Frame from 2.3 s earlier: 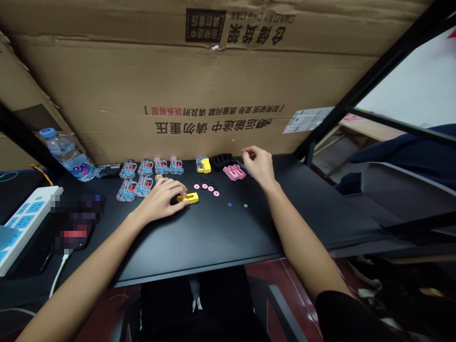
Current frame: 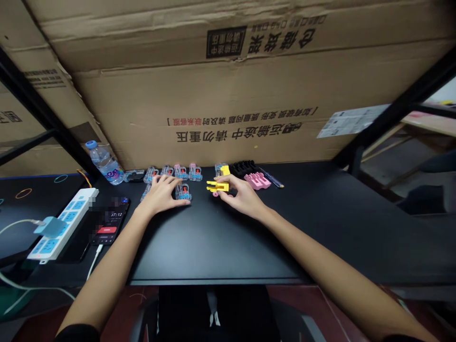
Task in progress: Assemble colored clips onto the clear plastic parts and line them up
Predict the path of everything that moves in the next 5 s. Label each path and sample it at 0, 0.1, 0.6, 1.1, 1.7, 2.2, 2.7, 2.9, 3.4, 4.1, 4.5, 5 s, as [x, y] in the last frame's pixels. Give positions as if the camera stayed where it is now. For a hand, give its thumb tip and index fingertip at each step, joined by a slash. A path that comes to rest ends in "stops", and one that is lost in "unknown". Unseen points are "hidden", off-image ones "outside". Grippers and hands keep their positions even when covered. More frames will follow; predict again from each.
yellow plastic clip: [218, 186] [217, 188] [212, 195] [211, 195] [211, 193] [210, 195] [209, 197] [210, 196] stops
clear plastic part with yellow cap: [182, 193] [183, 191] [191, 193] [193, 188] [193, 188] [194, 189] [199, 185] [201, 186] [201, 186] [200, 187] [202, 188] [200, 191]
left hand: [190, 201]/[185, 181] [190, 200]/[185, 181] [198, 201]/[197, 183] [200, 197]/[194, 177] [201, 196]/[196, 179] [202, 198]/[198, 179] [201, 191]/[200, 182] [202, 191]/[200, 184] [202, 192]/[200, 185] [202, 192]/[200, 186] [199, 195]/[200, 184] [202, 199]/[201, 188]
right hand: [219, 192]/[216, 184] [219, 193]/[216, 186] [211, 198]/[208, 191] [210, 199]/[207, 191] [209, 195]/[206, 189] [208, 196]/[206, 191] [206, 199]/[209, 196] [208, 196]/[210, 196] [208, 196]/[210, 196] [210, 197]/[210, 196] [214, 195]/[210, 194] [211, 199]/[209, 188]

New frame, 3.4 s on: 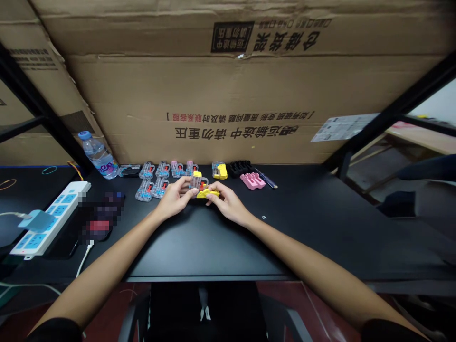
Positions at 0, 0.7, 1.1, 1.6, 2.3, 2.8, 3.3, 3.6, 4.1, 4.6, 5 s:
clear plastic part with yellow cap: [199, 183] [198, 185] [200, 185] [197, 189] [201, 197] [199, 183] [203, 182] stops
left hand: [199, 189]/[198, 183] [199, 189]/[197, 184] [197, 192]/[198, 182] [199, 197]/[199, 185] [190, 193]/[202, 190] [198, 191]/[196, 175] [197, 185]/[198, 177] stops
right hand: [206, 194]/[207, 193] [208, 195]/[207, 193] [211, 193]/[207, 192] [208, 197]/[206, 186] [210, 193]/[202, 185] [210, 191]/[208, 185] [204, 198]/[205, 199] stops

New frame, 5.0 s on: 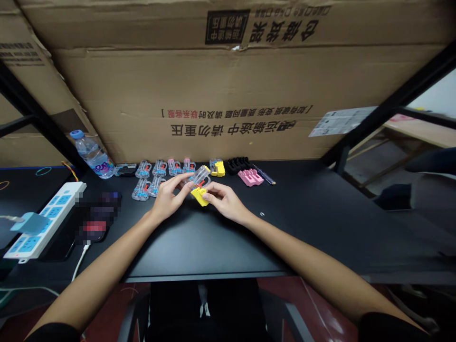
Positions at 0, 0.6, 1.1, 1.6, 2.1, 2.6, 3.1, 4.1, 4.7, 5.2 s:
yellow plastic clip: [201, 196] [209, 191] [208, 191] [210, 193] [208, 188] [208, 188] [210, 188] [209, 191] stops
clear plastic part with yellow cap: [200, 179] [196, 183] [196, 182] [197, 194] [198, 194] [197, 196] [195, 188] [194, 183] stops
left hand: [193, 185]/[195, 176] [196, 191]/[195, 183] [198, 193]/[194, 184] [193, 195]/[198, 191] [192, 194]/[200, 188] [191, 194]/[199, 188] [195, 192]/[197, 183] [198, 192]/[192, 185] [198, 190]/[196, 179] [196, 191]/[199, 181]
right hand: [202, 195]/[203, 196] [206, 192]/[206, 191] [205, 192]/[206, 191] [208, 191]/[200, 183] [210, 189]/[200, 187] [211, 191]/[199, 185] [210, 188]/[207, 184] [210, 192]/[206, 191] [208, 190]/[205, 190] [209, 193]/[205, 194]

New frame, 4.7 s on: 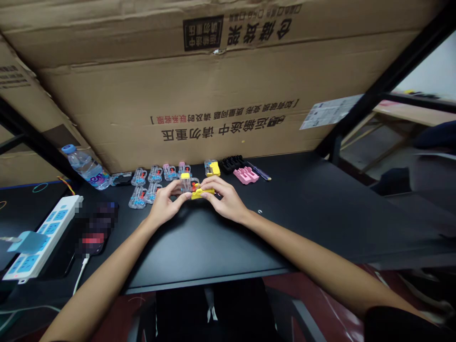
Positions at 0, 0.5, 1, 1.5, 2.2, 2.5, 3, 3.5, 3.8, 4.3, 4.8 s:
clear plastic part with yellow cap: [188, 185] [190, 187] [190, 184] [191, 186] [190, 183] [188, 183] [191, 194] stops
left hand: [192, 194]/[190, 183] [191, 195]/[193, 185] [189, 189]/[191, 182] [188, 189]/[192, 181] [190, 189]/[187, 183] [190, 189]/[187, 183] [185, 195]/[191, 191] stops

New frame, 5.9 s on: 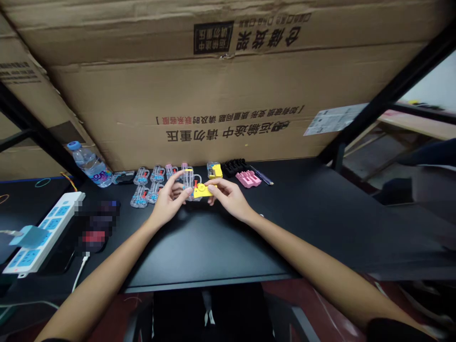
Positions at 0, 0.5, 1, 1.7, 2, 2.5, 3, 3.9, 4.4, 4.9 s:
yellow plastic clip: [204, 190] [202, 190] [206, 185] [200, 189] [200, 189] [198, 182] [213, 175] [198, 177] [203, 172] [204, 172]
clear plastic part with yellow cap: [190, 183] [190, 187] [196, 190] [193, 187] [193, 188] [189, 185] [201, 173] [192, 177] [198, 172] [198, 172]
clear plastic part with pink cap: [186, 167] [186, 167] [186, 167] [186, 167] [186, 167] [186, 167] [186, 167] [185, 195] stops
left hand: [191, 190]/[186, 171] [191, 188]/[190, 174] [197, 196]/[195, 200] [194, 192]/[192, 198] [195, 195]/[193, 200] [190, 186]/[191, 200] [192, 195]/[192, 179] [196, 206]/[190, 205] [191, 198]/[191, 201] [186, 194]/[187, 195]
right hand: [207, 187]/[204, 187] [209, 188]/[204, 182] [208, 183]/[205, 191] [202, 191]/[203, 194] [202, 191]/[202, 197] [206, 196]/[194, 187] [213, 179]/[210, 171] [202, 190]/[195, 183] [214, 182]/[206, 174] [219, 189]/[207, 191]

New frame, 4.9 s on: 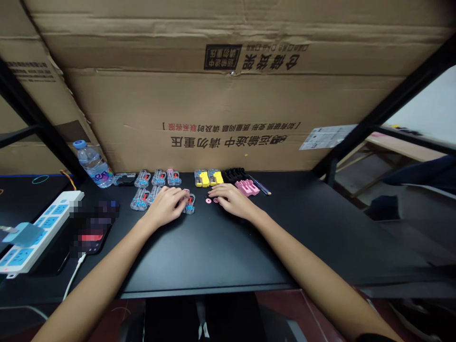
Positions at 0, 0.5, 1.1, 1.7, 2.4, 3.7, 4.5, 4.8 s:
clear plastic part with pink cap: [189, 202] [189, 203] [188, 202] [182, 197] [182, 188] stops
pink plastic clip: [242, 188] [242, 188] [242, 188] [238, 187] [200, 206] [199, 206] [201, 205] [204, 209]
left hand: [187, 198]/[188, 200] [185, 196]/[188, 198] [190, 202]/[190, 194] [185, 205]/[190, 190] [201, 220]/[198, 200] [201, 220]/[198, 200] [201, 219]/[202, 202] [203, 224]/[205, 200]
right hand: [218, 196]/[207, 197] [219, 195]/[208, 197] [238, 179]/[234, 179] [233, 180]/[236, 189] [213, 194]/[213, 198] [207, 206]/[203, 207] [204, 204]/[201, 199] [206, 207]/[202, 204]

